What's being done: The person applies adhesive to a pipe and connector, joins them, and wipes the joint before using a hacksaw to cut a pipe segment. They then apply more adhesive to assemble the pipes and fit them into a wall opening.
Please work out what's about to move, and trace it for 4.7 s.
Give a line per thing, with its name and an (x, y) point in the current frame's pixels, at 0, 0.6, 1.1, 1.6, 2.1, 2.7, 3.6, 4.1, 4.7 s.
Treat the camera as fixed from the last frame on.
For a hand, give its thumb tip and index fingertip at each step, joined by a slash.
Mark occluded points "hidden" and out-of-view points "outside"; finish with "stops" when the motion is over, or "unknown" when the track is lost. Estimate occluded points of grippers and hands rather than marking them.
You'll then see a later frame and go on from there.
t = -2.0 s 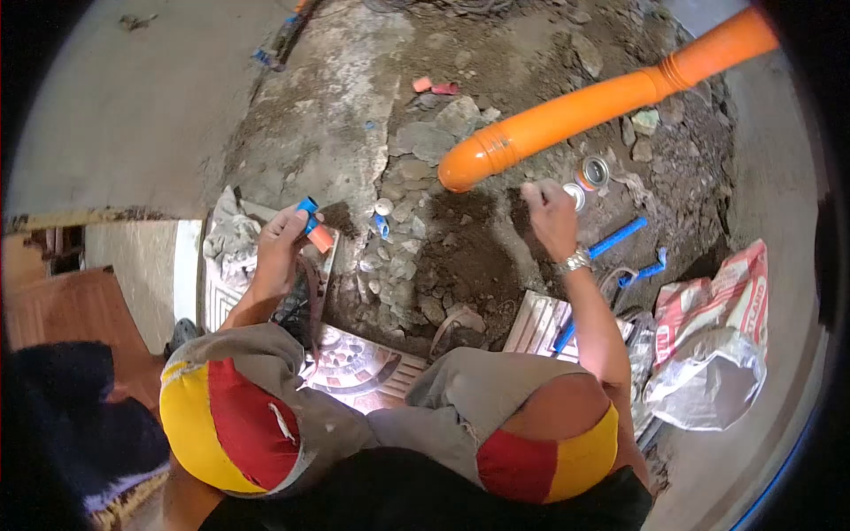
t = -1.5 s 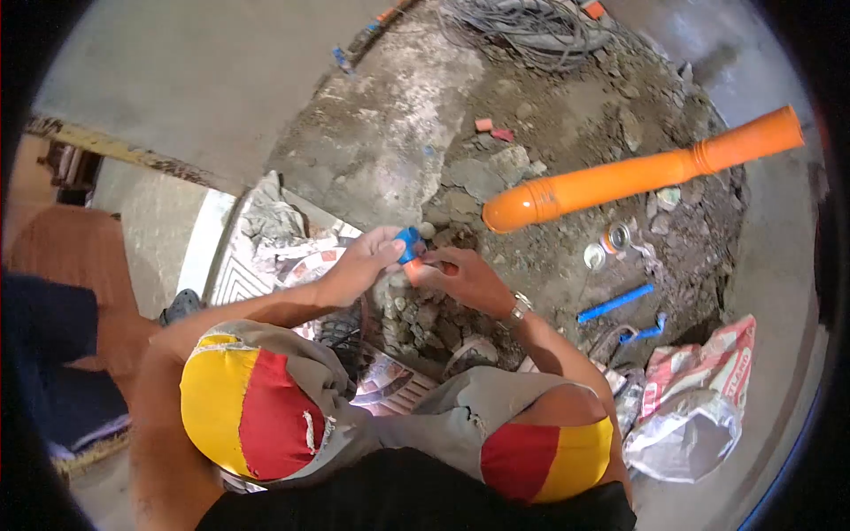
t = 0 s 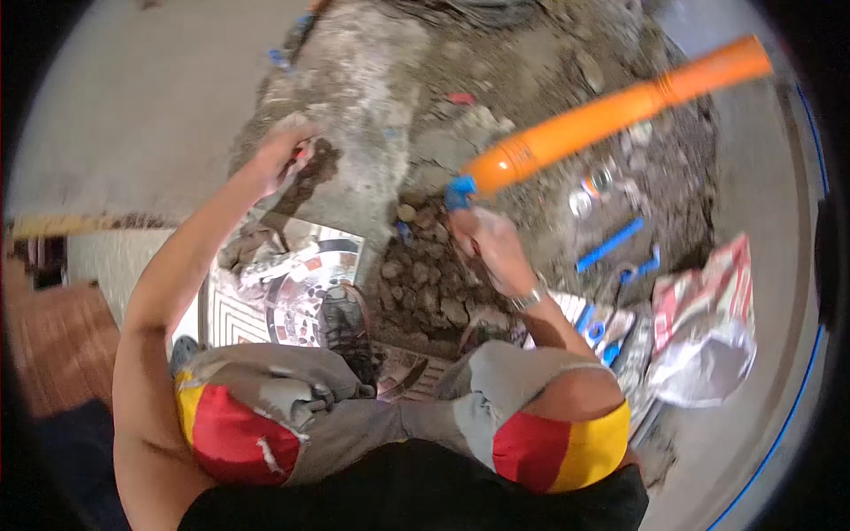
blue elbow fitting with orange pipe stub: (460, 196) (462, 220) (431, 193) (354, 165) (340, 162) (362, 163) (355, 101) (346, 136) (341, 132)
short orange pipe piece: (300, 153) (421, 236) (396, 213) (329, 184) (322, 179) (344, 184) (336, 122) hidden hidden
small orange threaded adapter: hidden hidden hidden hidden hidden hidden (538, 175) (383, 62) (350, 74)
left hand: (329, 125)/(321, 134) (462, 209)/(455, 224) (427, 174)/(430, 197) (353, 152)/(348, 168) (342, 152)/(338, 168) (362, 148)/(361, 174) (356, 88)/(350, 113) (344, 129)/(346, 145) (341, 128)/(344, 137)
right hand: (463, 215)/(461, 236) (471, 234)/(459, 251) (460, 241)/(458, 223) (455, 278)/(471, 288) (467, 333)/(458, 320) (475, 369)/(467, 353) (532, 188)/(531, 178) (386, 71)/(379, 58) outside

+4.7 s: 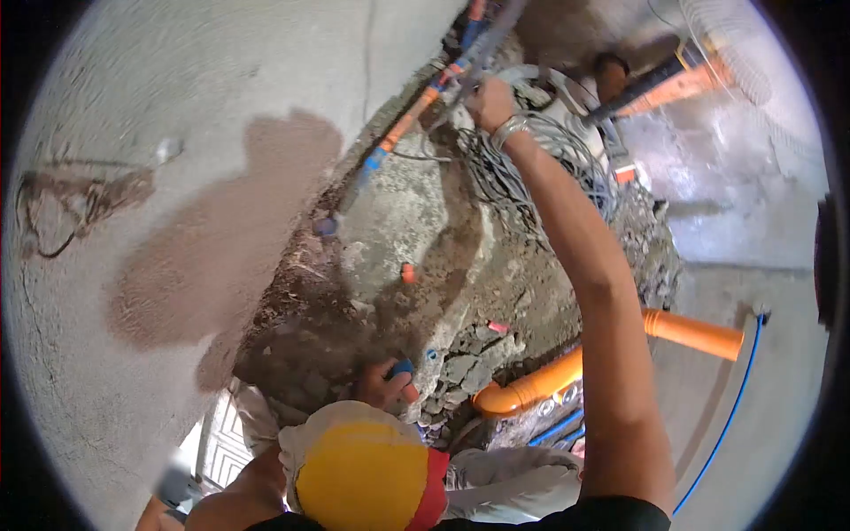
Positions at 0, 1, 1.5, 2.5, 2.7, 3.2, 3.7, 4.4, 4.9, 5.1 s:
blue elbow fitting with orange pipe stub: (402, 377) (399, 376) (399, 375) (397, 376) (398, 375) (400, 375) (395, 369) (442, 327) (418, 319) (433, 288)
short orange pipe piece: hidden hidden hidden hidden hidden hidden hidden (428, 360) (390, 365) (408, 332)
left hand: (405, 377)/(402, 379) (400, 373)/(399, 377) (400, 374)/(400, 376) (398, 372)/(397, 378) (399, 373)/(398, 379) (399, 371)/(397, 377) (394, 365)/(397, 365) (433, 313)/(443, 334) (413, 314)/(404, 331) (436, 285)/(426, 280)
right hand: (465, 94)/(465, 87) (436, 83)/(452, 78) (448, 83)/(452, 74) (428, 72)/(441, 65) (433, 68)/(449, 65) (443, 70)/(447, 71) (532, 171)/(533, 163) (483, 359)/(481, 349) (498, 344)/(493, 337) (509, 328)/(506, 322)

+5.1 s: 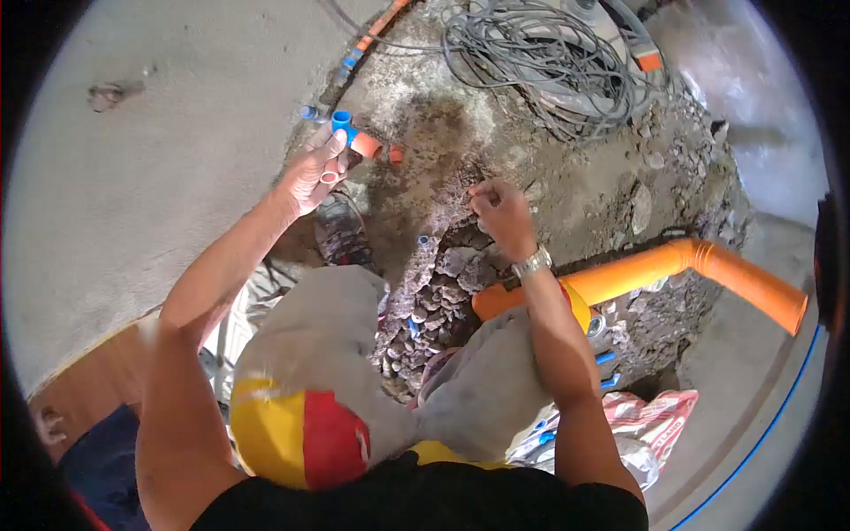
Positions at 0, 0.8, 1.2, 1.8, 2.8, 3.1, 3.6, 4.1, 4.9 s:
blue elbow fitting with orange pipe stub: (352, 134) (398, 165) (341, 140) (363, 154) (388, 190) (390, 194) (384, 210) (376, 216) (412, 156)
short orange pipe piece: (328, 174) (396, 221) (435, 195) (444, 179) (410, 167) (409, 178) (416, 173) (446, 191) (450, 139)
left hand: (345, 127)/(352, 131) (383, 161)/(396, 156) (329, 136)/(336, 135) (353, 147)/(367, 135) (382, 193)/(386, 170) (390, 196)/(392, 177) (365, 196)/(387, 184) (366, 189)/(368, 191) (412, 143)/(409, 135)
right hand: (479, 200)/(478, 195) (395, 211)/(397, 203) (442, 190)/(434, 186) (452, 181)/(456, 176) (408, 175)/(405, 157) (409, 186)/(407, 168) (417, 168)/(411, 165) (426, 169)/(439, 168) (463, 154)/(470, 149)

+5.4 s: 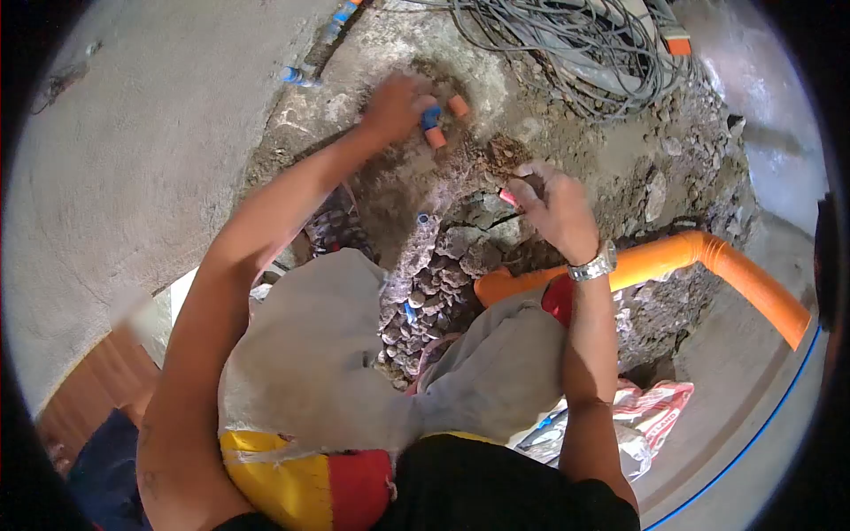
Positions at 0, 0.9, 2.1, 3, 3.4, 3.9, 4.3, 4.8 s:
metal hacksaw: hidden (547, 394) (537, 398) (649, 288) (502, 186) (399, 140) (349, 159) (350, 162)
left hand: (434, 105)/(427, 88) (560, 323)/(569, 319) (588, 280)/(591, 279) (278, 278)/(284, 249) (239, 100)/(240, 89) (318, 72)/(311, 66) (318, 78)/(315, 75) (311, 35)/(313, 24)
right hand: (519, 187)/(524, 180) (526, 420)/(529, 422) (498, 425)/(513, 423) (634, 383)/(651, 350) (530, 271)/(538, 226) (423, 189)/(441, 160) (351, 210)/(382, 183) (341, 210)/(371, 186)

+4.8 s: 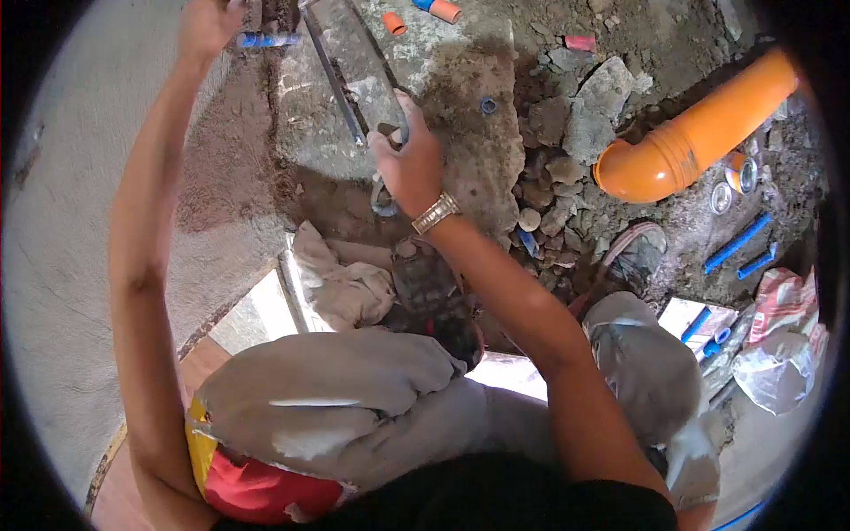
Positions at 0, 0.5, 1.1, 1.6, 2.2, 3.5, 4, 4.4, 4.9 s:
metal hacksaw: (356, 77) (363, 77) (342, 81) (339, 83) (337, 80) (338, 80) (340, 85) (337, 73) (331, 81)
left hand: (250, 2)/outside (261, 46)/(290, 20) (297, 10)/(273, 32) (298, 32)/(277, 39) (295, 33)/(274, 38) (294, 32)/(275, 38) (294, 32)/(275, 41) (271, 36)/(269, 35) (267, 36)/(264, 29)
right hand: (374, 136)/(399, 94) (389, 139)/(413, 99) (356, 133)/(377, 94) (353, 137)/(370, 99) (354, 133)/(372, 94) (355, 124)/(376, 90) (356, 135)/(375, 102) (354, 129)/(376, 99) (345, 143)/(365, 119)

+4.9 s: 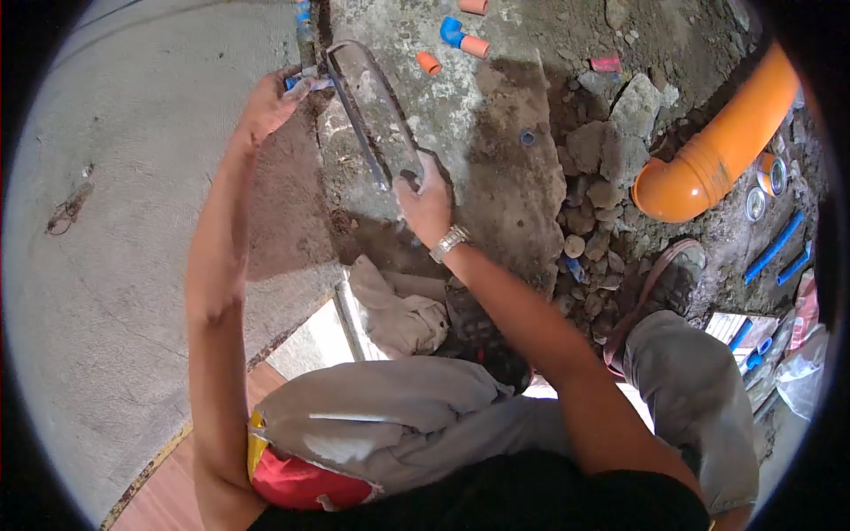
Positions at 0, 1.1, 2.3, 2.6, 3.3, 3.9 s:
metal hacksaw: (376, 122) (366, 107) (371, 118) (375, 126) (363, 112) (358, 95)
right hand: (396, 181)/(412, 157) (381, 167)/(397, 142) (382, 185)/(390, 170) (389, 185)/(399, 170) (372, 171)/(382, 159) (370, 152)/(383, 139)

